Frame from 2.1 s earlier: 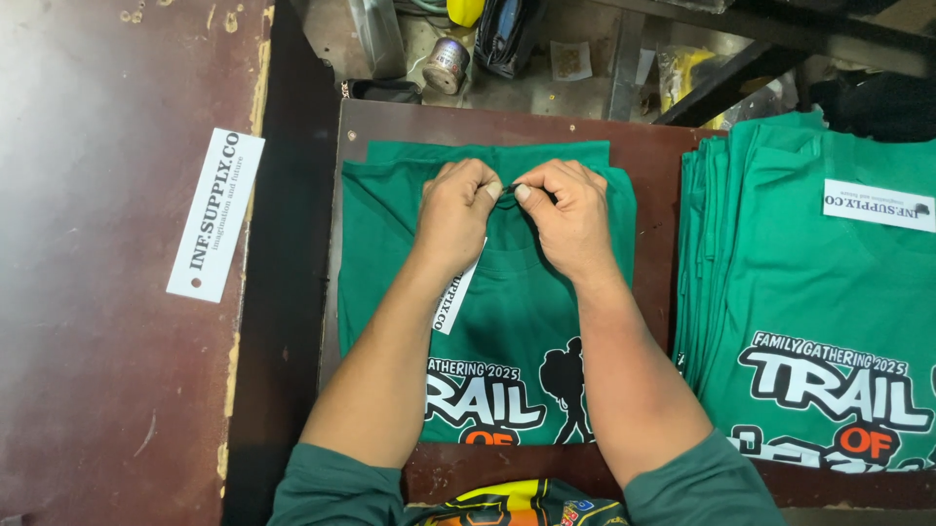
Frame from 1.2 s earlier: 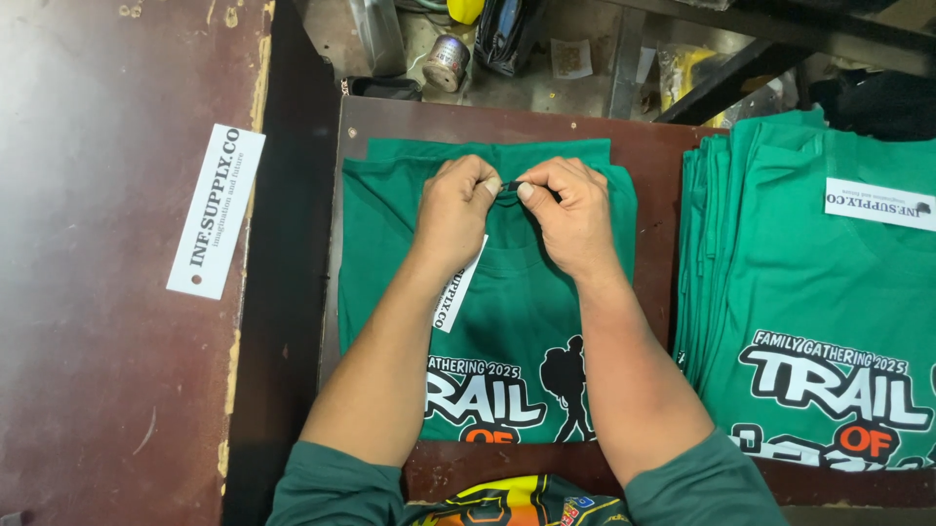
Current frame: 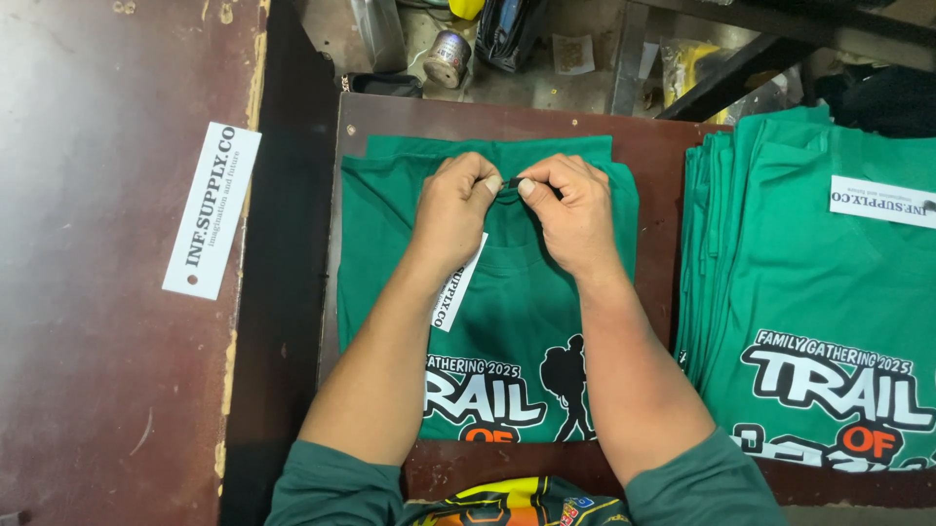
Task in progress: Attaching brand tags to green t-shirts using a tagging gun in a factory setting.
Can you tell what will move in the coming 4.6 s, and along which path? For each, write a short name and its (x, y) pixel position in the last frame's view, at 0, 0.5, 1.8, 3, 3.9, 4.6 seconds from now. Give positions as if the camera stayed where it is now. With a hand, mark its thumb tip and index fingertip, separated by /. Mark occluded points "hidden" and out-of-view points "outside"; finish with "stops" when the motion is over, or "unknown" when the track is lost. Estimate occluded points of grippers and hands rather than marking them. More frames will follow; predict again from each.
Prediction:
left hand: (492, 180)/(496, 191) (494, 180)/(495, 192) (497, 182)/(497, 190) (498, 182)/(498, 192) (491, 176)/(501, 180) (482, 169)/(492, 155)
right hand: (520, 180)/(519, 187) (518, 180)/(517, 187) (517, 179)/(518, 186) (516, 191)/(520, 166) (519, 190)/(527, 165) (519, 192)/(522, 195)

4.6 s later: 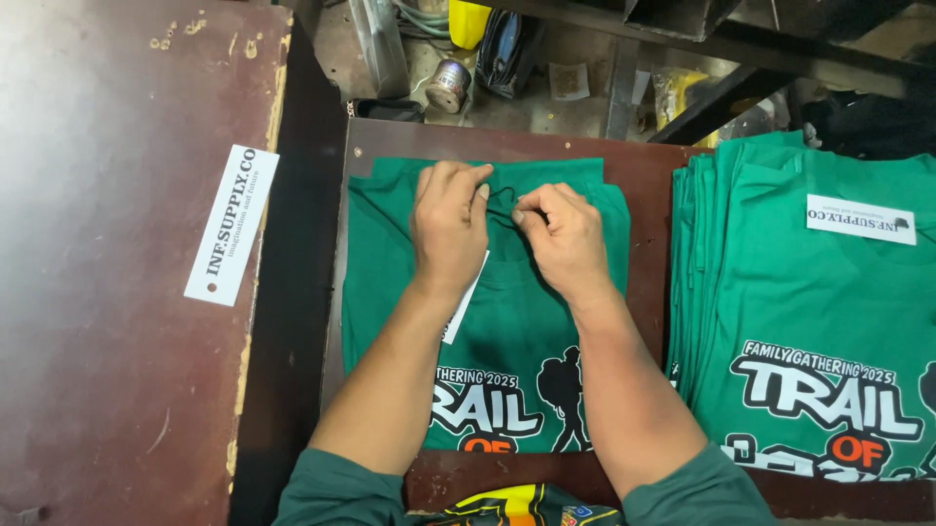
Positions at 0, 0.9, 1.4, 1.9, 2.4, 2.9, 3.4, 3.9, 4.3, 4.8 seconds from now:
white brand hang tag: (461, 308) (456, 310) (455, 318) (454, 328) (455, 314) (455, 321) (451, 319) (449, 314) stops
black tag string: (503, 203) (508, 205) (506, 210) (510, 208) (505, 207) (500, 203) (507, 205) (520, 213) (506, 211) (511, 209)
left hand: (482, 188)/(490, 176) (487, 180)/(478, 184) (486, 209)/(480, 211) (492, 193)/(490, 196) (492, 185)/(490, 187) (486, 186)/(492, 187) (496, 192)/(502, 191) (510, 212)/(513, 211) (493, 196)/(487, 200) (501, 206)/(495, 211)
right hand: (517, 210)/(519, 213) (514, 212)/(522, 214) (503, 236)/(513, 198) (521, 212)/(522, 213) (527, 196)/(529, 179) (511, 194)/(511, 208) (515, 200)/(517, 217) (525, 203)/(526, 220) (516, 216)/(516, 216) (518, 211)/(517, 216)

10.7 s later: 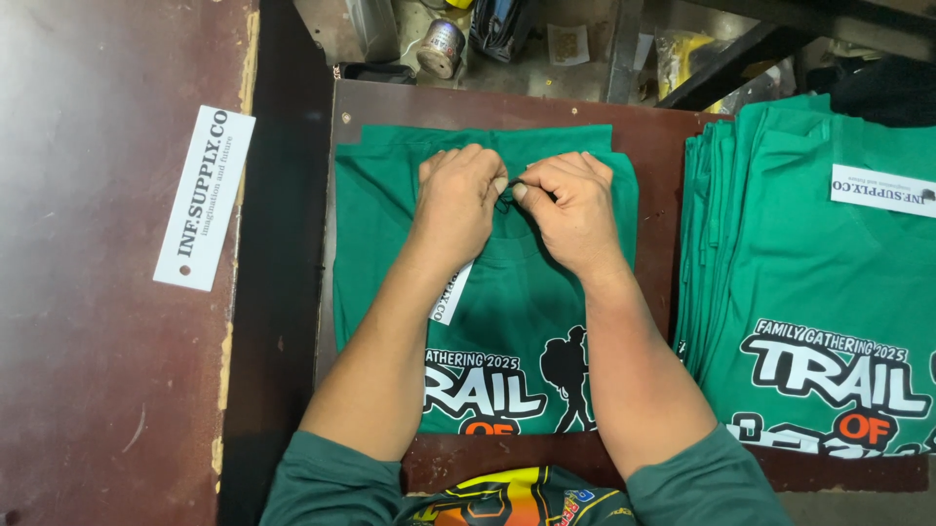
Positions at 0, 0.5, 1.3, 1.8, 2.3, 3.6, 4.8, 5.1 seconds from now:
left hand: (501, 182)/(495, 189) (501, 178)/(495, 188) (503, 178)/(496, 185) (499, 180)/(495, 185) (485, 167)/(484, 174) (488, 173)/(488, 179) (504, 180)/(497, 191) (505, 184)/(500, 189)
right hand: (515, 185)/(522, 200) (518, 183)/(519, 198) (520, 181)/(524, 196) (513, 186)/(520, 200) (516, 182)/(515, 164) (514, 188)/(519, 196) (517, 190)/(524, 190) (518, 190)/(524, 190)

